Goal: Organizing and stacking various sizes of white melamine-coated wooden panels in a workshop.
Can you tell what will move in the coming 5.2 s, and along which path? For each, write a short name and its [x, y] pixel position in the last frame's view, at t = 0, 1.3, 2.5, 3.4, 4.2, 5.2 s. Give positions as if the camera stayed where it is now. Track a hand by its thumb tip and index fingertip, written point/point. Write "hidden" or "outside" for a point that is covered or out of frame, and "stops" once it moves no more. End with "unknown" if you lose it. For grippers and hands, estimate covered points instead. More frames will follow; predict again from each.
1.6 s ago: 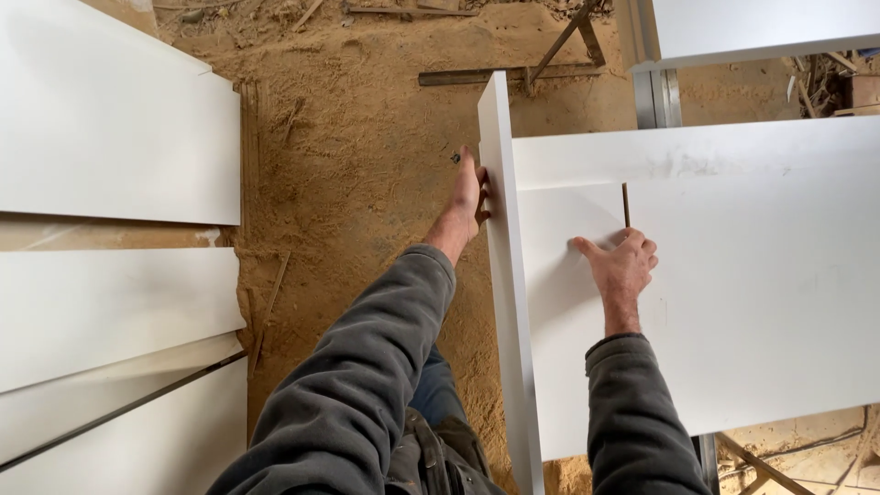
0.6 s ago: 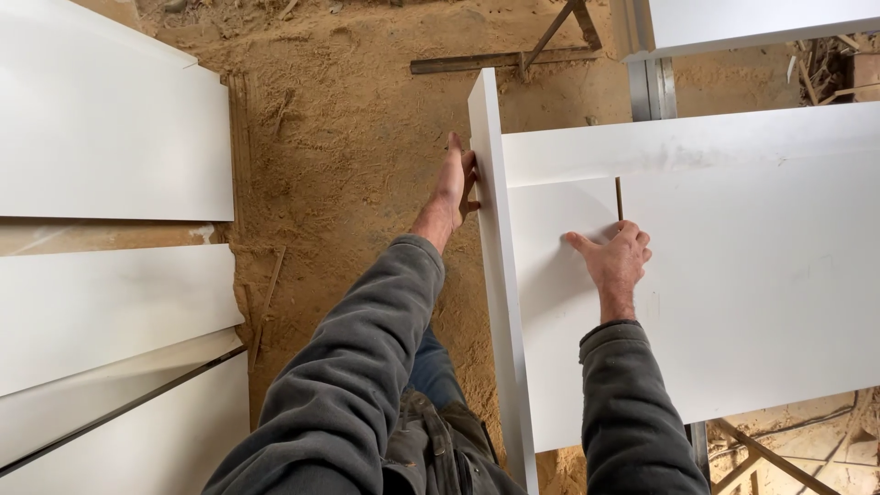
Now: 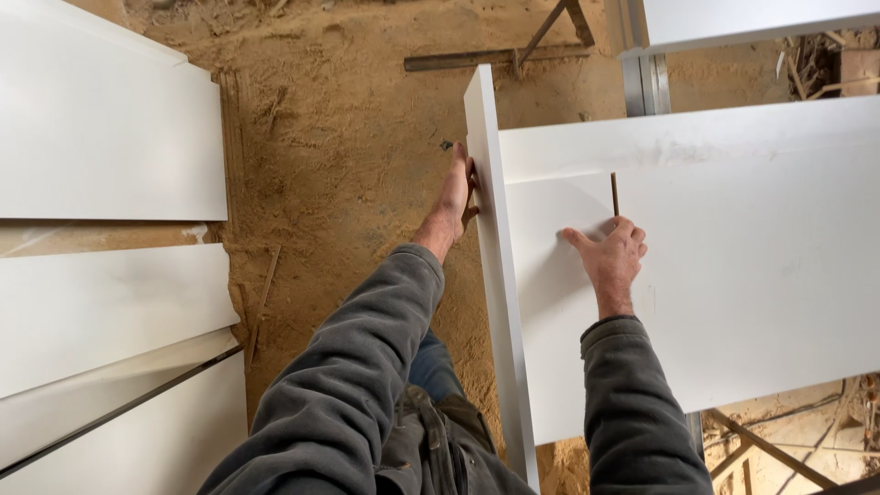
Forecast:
small white rectangular panel: [567, 305] [561, 276] [528, 279] [540, 291] [557, 291] [540, 303]
left hand: [457, 144]/[468, 154] [473, 393]/[496, 379] unknown
right hand: [564, 235]/[616, 223] [575, 393]/[620, 379] [606, 404]/[612, 412] [638, 399]/[649, 394] [639, 402]/[633, 402] [639, 389]/[634, 412]

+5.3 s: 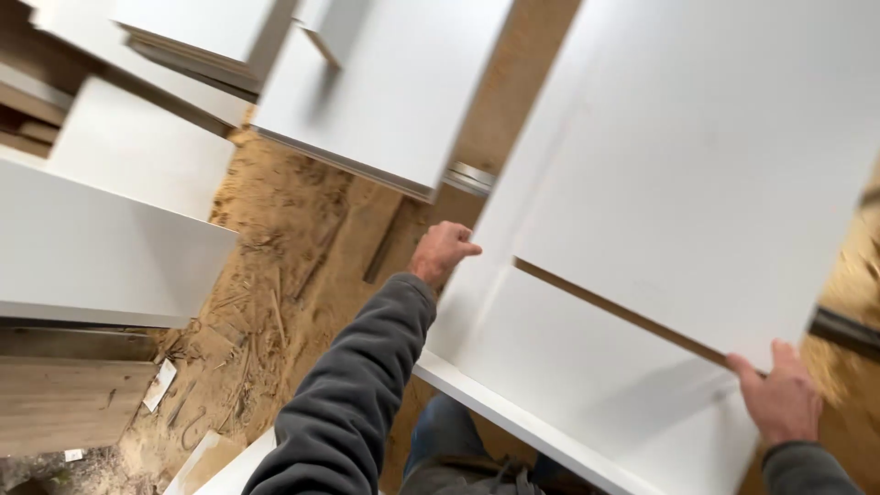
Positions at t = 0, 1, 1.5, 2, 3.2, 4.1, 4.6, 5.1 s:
small white rectangular panel: [612, 382] [587, 380] stops
narrow white board: [341, 25] [341, 25] outside outside [503, 210] [602, 293] [611, 301] [595, 309]
pair of narrow white boards: [316, 19] [316, 19] [316, 19] outside outside hidden hidden hidden
left hand: [476, 249]/[463, 238] [277, 143]/[287, 142] [282, 34]/[292, 39] outside [318, 203]/[374, 193] [420, 224]/[442, 231] [432, 227]/[450, 236] [465, 237]/[493, 238]
right hand: [727, 356]/[764, 353] [318, 106]/[343, 103] [312, 5]/[351, 9] [341, 2]/outside [407, 208]/[416, 214] [476, 242]/[496, 264] [484, 246]/[505, 276] [464, 267]/[498, 319]

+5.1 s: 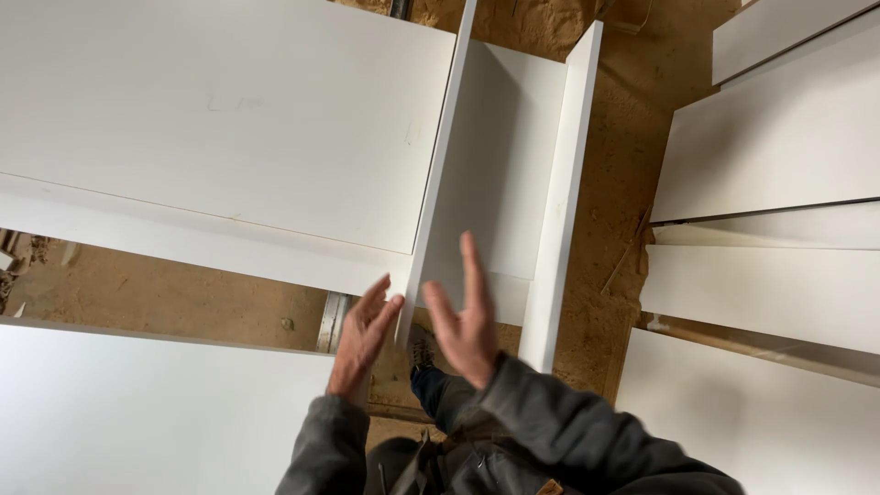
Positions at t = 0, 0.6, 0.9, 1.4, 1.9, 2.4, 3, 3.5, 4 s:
large white rectangular panel: [206, 110] [206, 110] [206, 110] [206, 110] [206, 110] [206, 110] [206, 110] [206, 110] [323, 151]
narrow white board: [439, 158] [454, 160] [454, 149] [437, 151] [436, 155] [429, 155] stops
left hand: [397, 299]/[384, 276] [440, 207]/[400, 189] [449, 186]/[408, 165] [434, 185]/[426, 171] [430, 181]/[431, 161] [428, 134]/[386, 150] [281, 260]/[293, 279] [290, 224]/[308, 256] [313, 209]/[327, 243]
right hand: [438, 282]/[478, 237] [605, 196]/[573, 197] [592, 185]/[556, 182] [574, 181]/[547, 181] [568, 185]/[550, 184] [582, 182]/[568, 177] outside outside outside/[361, 18]

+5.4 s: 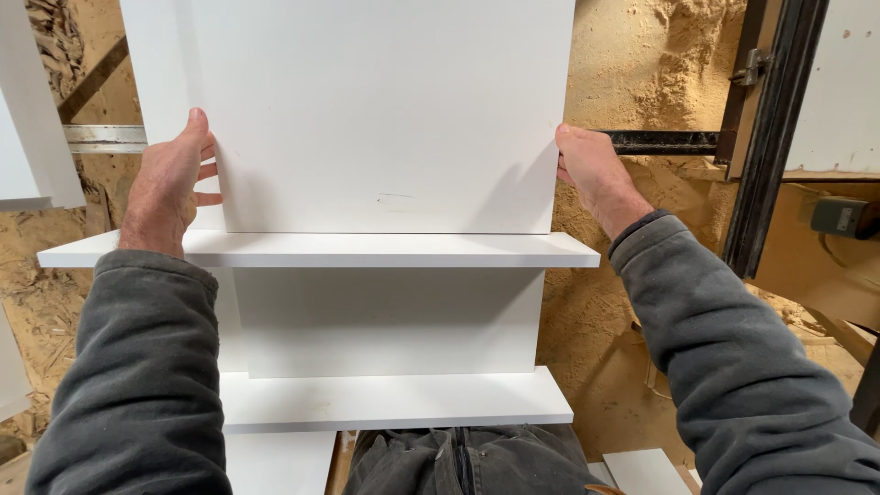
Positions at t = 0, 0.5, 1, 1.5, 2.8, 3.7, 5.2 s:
large white rectangular panel: [385, 96] [389, 95] [385, 38] [406, 39] [382, 91] outside [383, 142]
left hand: [194, 114]/[206, 140] [205, 114]/[211, 140] [204, 34]/[203, 33] [207, 34]/[193, 15] [191, 20]/[190, 6] [201, 129]/[205, 135] outside
right hand: [563, 126]/[548, 130] [561, 136]/[544, 143] [547, 82]/[552, 72] [550, 86]/[559, 69] [545, 71]/[547, 64] [532, 167]/[544, 169] [607, 339]/[607, 316]

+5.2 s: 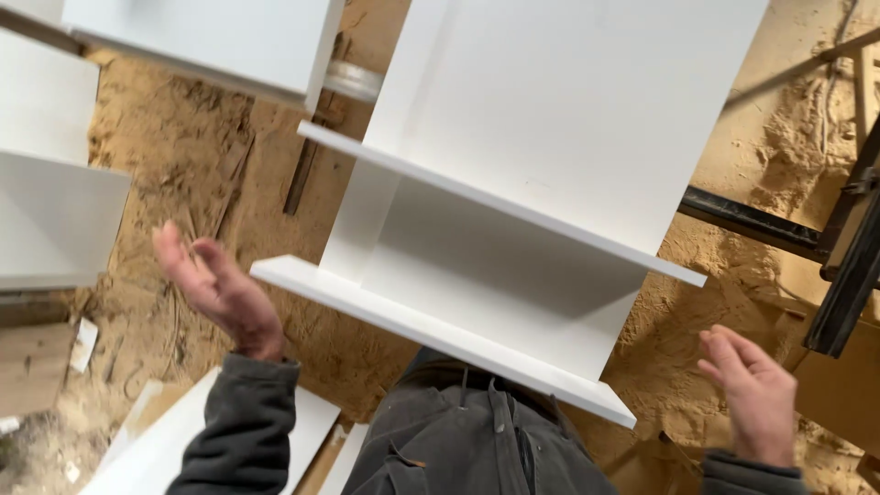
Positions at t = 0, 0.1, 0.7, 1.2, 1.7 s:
left hand: [201, 244]/[171, 225] [190, 319]/[199, 303] [366, 327]/[393, 317] [372, 320]/[409, 295] [415, 343]/[439, 316]
right hand: [716, 335]/[715, 325] [698, 351]/[701, 339] [672, 394]/[682, 364] [687, 407]/[695, 380] [735, 356]/[730, 333]

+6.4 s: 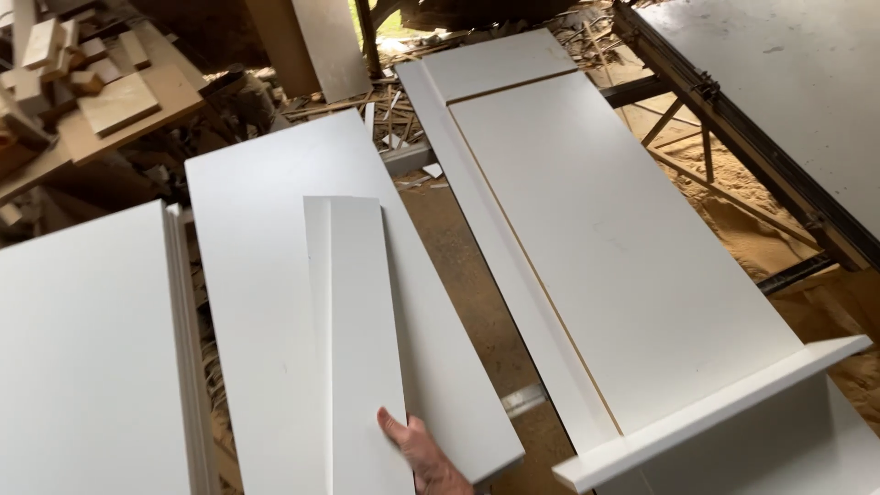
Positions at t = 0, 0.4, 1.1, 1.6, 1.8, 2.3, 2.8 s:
pair of narrow white boards: [360, 351] [446, 297] [535, 207] [544, 196] stops
right hand: [377, 412]/[386, 418] [447, 343]/[452, 352] [523, 310]/[557, 311] [451, 429]/[466, 410] unknown

